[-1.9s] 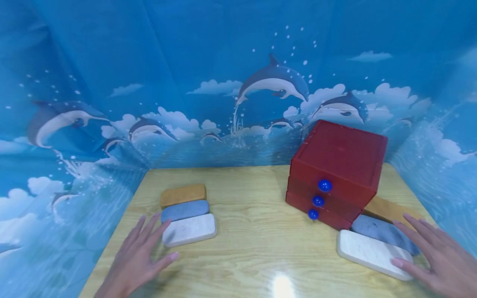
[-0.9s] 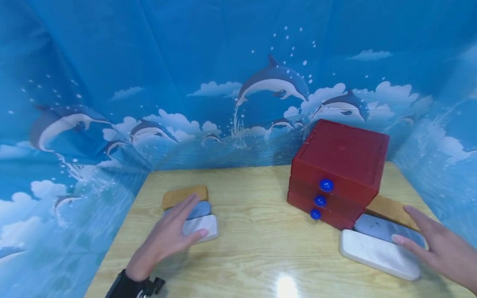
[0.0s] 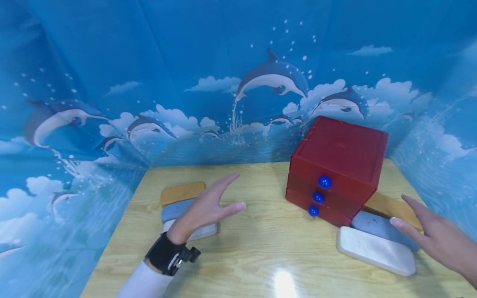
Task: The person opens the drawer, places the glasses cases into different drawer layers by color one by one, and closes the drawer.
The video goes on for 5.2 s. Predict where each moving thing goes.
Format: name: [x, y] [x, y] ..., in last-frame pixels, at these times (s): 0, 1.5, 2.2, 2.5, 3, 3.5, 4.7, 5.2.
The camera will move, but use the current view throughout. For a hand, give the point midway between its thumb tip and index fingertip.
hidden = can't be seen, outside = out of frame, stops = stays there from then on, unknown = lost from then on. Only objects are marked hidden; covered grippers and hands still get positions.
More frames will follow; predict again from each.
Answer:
red three-drawer cabinet: [336, 169] [336, 169] [336, 169] [335, 169] [335, 168] [335, 168] [321, 169] [311, 169]
red drawer with blue knob: [326, 180] [326, 180] [326, 180] [326, 180] [326, 179] [326, 180] [319, 181] [311, 182]
left hand: [240, 187] [292, 154] [301, 147] [306, 147] [316, 153] [312, 156] [296, 161] [287, 164]
right hand: [399, 205] [383, 181] [365, 177] [365, 178] [360, 177] [356, 176] [347, 170] [336, 171]

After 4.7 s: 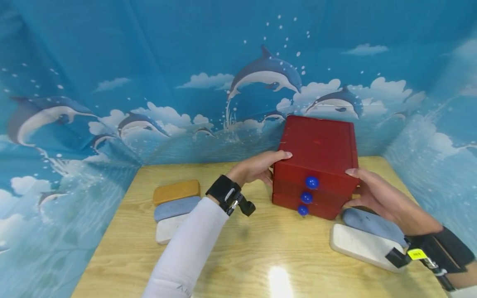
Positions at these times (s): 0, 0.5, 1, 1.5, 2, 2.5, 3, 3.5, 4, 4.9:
red three-drawer cabinet: [315, 166] [305, 167] [295, 166] [287, 165] [281, 165] [276, 164] stops
red drawer with blue knob: [313, 179] [305, 180] [296, 179] [289, 179] [283, 178] [277, 177] stops
left hand: [291, 159] [281, 162] [271, 163] [263, 164] [257, 161] [253, 161] stops
right hand: [340, 168] [330, 169] [319, 166] [312, 166] [306, 163] [300, 162] [297, 162] [297, 162] [304, 164] [277, 185]

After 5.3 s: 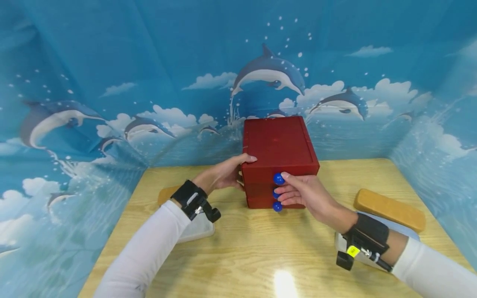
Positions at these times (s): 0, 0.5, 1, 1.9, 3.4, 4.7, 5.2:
red drawer with blue knob: [279, 175] [281, 187] [283, 192] [284, 201] [285, 207] stops
right hand: [278, 181] [281, 195] [283, 206] [286, 225] [287, 252] [339, 243] [344, 243]

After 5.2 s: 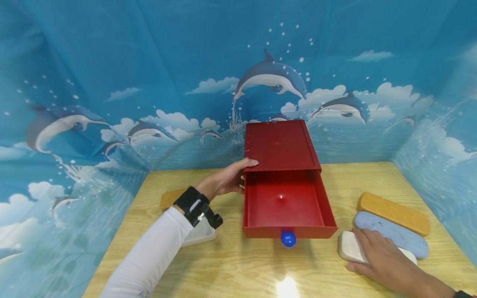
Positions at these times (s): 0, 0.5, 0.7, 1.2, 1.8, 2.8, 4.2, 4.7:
white glasses case: [377, 253] [377, 253] [377, 253] [379, 250] [390, 227] [326, 175] [282, 192] [282, 191]
right hand: [347, 247] [347, 247] [346, 248] [350, 242] [365, 219] [301, 176] [259, 197] [258, 195]

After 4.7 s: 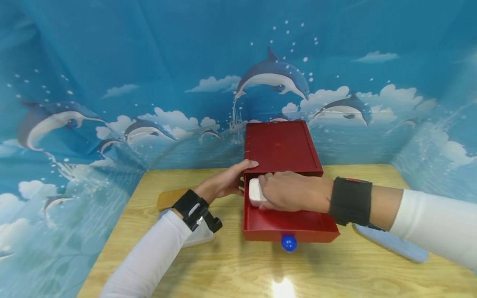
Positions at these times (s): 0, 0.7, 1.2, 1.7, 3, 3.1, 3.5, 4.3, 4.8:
left hand: [258, 167] [259, 167] [259, 167] [259, 166] [259, 165] [259, 165] [258, 165] [254, 164] [222, 177]
right hand: [259, 197] [262, 199] [262, 196] [266, 197] [308, 147] [305, 151] [296, 162] stops

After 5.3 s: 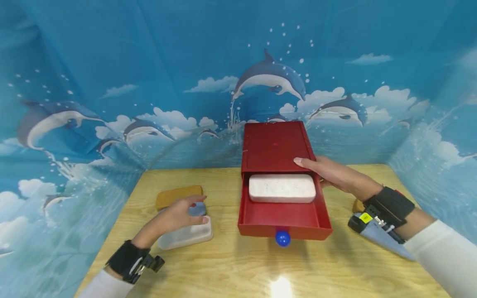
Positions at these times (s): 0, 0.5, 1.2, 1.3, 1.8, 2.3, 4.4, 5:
white glasses case: [186, 233] [186, 233] [187, 232] [187, 232] [189, 230] [192, 223] [297, 191] [296, 206]
left hand: [205, 207] [196, 230] [201, 232] [202, 233] [202, 228] [204, 213] [307, 186] [304, 213]

